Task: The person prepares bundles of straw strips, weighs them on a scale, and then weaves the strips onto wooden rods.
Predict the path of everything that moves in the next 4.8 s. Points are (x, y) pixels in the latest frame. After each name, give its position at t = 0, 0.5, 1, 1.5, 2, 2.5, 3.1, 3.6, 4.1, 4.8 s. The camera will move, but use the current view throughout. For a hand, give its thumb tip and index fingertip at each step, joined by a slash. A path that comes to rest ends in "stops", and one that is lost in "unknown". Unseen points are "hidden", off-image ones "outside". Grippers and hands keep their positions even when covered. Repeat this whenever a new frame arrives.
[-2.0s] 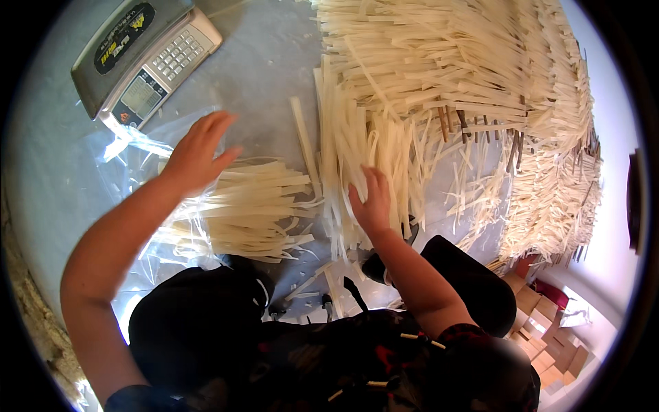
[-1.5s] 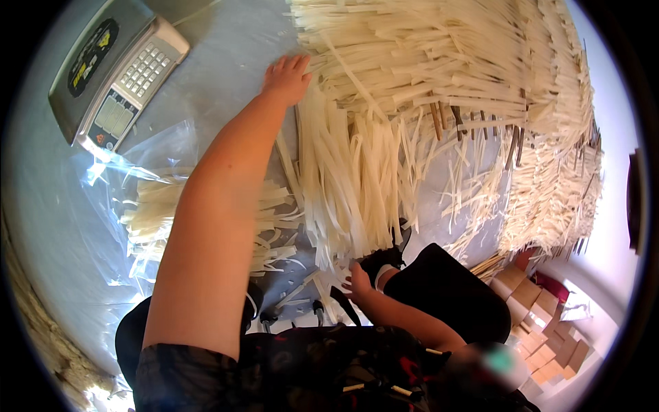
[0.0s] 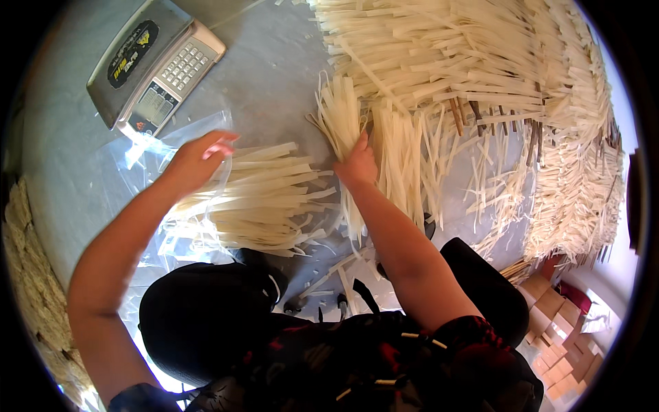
clear plastic bag: (165, 185) (161, 196) (152, 201) (159, 204) (155, 202) (155, 202) (155, 202) (159, 201) (146, 207) (132, 207)
large stack of pale strips: (252, 199) (252, 199) (252, 199) (233, 208) (237, 203) stops
bundle of pale strips: (345, 149) (291, 184) (268, 209) hidden hidden hidden hidden hidden hidden hidden
bundle of pale strips: (398, 165) (398, 165) (398, 165) (398, 165) (398, 165) (398, 165) (384, 164) (388, 165) (262, 188) (218, 159)
left hand: (221, 154)/(232, 139) (233, 216)/(217, 181) (202, 217)/(205, 195) (144, 198)/(142, 188) (214, 180)/(216, 156) (219, 194)/(222, 175) (216, 192)/(219, 174) (217, 204)/(213, 194) (164, 175)/(167, 164) (215, 191)/(218, 175)
right hand: (334, 164)/(368, 132) (326, 223)/(318, 172) (263, 219)/(237, 184) (281, 196)/(298, 162) (323, 163)/(330, 143) (355, 178)/(373, 151) (370, 182)/(402, 147) (387, 184)/(414, 143) (309, 197)/(265, 165) (222, 181)/(196, 153)

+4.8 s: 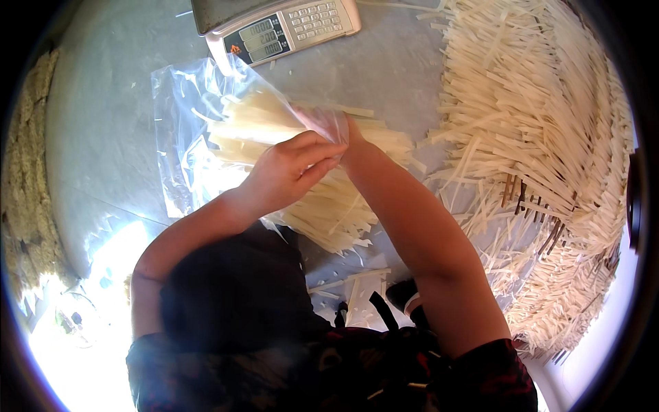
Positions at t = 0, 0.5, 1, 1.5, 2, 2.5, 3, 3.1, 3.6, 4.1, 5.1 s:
clear plastic bag: (227, 129) (238, 142) (226, 142) (218, 136) (245, 131) (231, 133) (234, 132) (231, 134) (228, 140) (231, 142) (227, 131)
large stack of pale strips: (309, 185) (299, 160) (303, 151) (289, 144) stops
small handful of pale strips: hidden hidden hidden (462, 159) (456, 135) (476, 214) (471, 197) (476, 193) (423, 231) (425, 220) (474, 208)
left hand: (328, 163)/(342, 150) (225, 95)/(231, 96) (232, 86)/(228, 66) (278, 101)/(286, 95) (278, 141)/(288, 138) (248, 151)/(258, 146) (276, 152)/(286, 147) (277, 154)/(287, 151) (283, 155)/(293, 152) (288, 157)/(296, 154) (270, 163)/(280, 156)
right hand: (307, 151)/(295, 110) (382, 116)/(388, 106) (391, 120)/(383, 112) (453, 167)/(465, 162) (453, 130)/(452, 131) (465, 212)/(491, 219) (461, 202)/(470, 196) (463, 205)/(471, 195) (426, 234)/(425, 223) (426, 233)/(432, 225) (473, 221)/(479, 209)

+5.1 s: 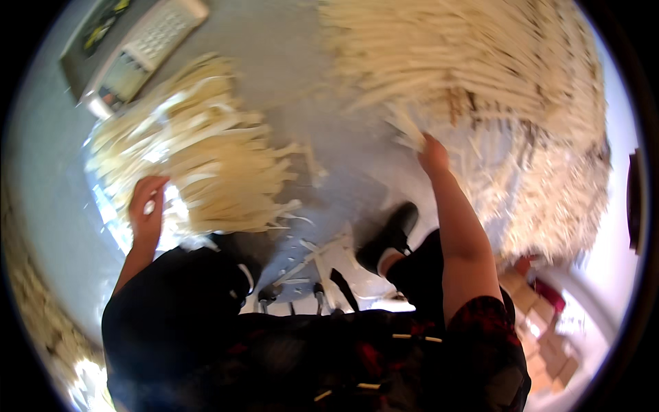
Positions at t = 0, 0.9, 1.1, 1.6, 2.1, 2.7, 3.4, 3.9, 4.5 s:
clear plastic bag: (129, 175) (130, 179) (126, 179) (112, 198) (110, 190) (134, 190) (127, 187) stops
small handful of pale strips: (417, 136) (412, 145) (398, 149) (242, 152) (231, 157) hidden hidden hidden hidden
left hand: (160, 190)/(165, 179) (167, 199)/(164, 189) (165, 197)/(160, 193) (141, 188)/(137, 188) (161, 198)/(155, 195) (111, 183)/(99, 174) (165, 252)/(157, 243) (142, 275)/(136, 265) (198, 353)/(189, 321)
right hand: (421, 151)/(424, 135) (415, 157)/(419, 147) (404, 167)/(408, 157) (263, 162)/(245, 138) (170, 181)/(161, 170) (259, 128)/(266, 110) (445, 130)/(439, 124) (471, 103)/(465, 98) outside

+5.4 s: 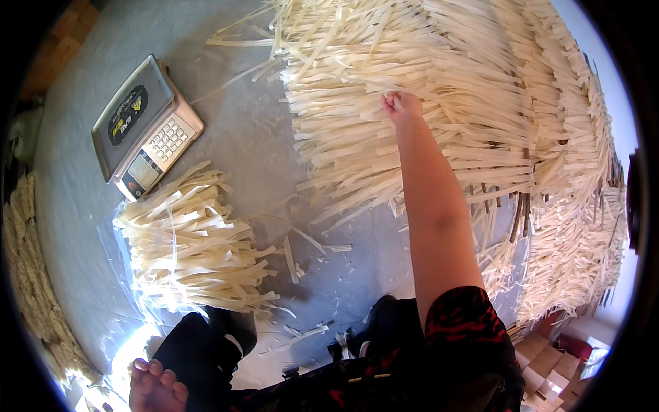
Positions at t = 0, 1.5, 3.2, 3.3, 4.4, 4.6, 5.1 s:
wooden rod hung with pale strips: hidden hidden (516, 140) (515, 136) (510, 151) (510, 149) (524, 174)
left hand: (138, 371)/(141, 362) (142, 372)/(142, 364) (150, 365)/(153, 354) (149, 368)/(151, 355) (169, 387)/(161, 367) (160, 383)/(151, 361) (267, 353)/(265, 330)
right hand: (398, 88)/(392, 86) (368, 103)/(373, 107) (515, 211)/(523, 208) (512, 205)/(517, 203) (489, 246)/(489, 248) (494, 248)/(493, 249) (516, 266)/(517, 269)

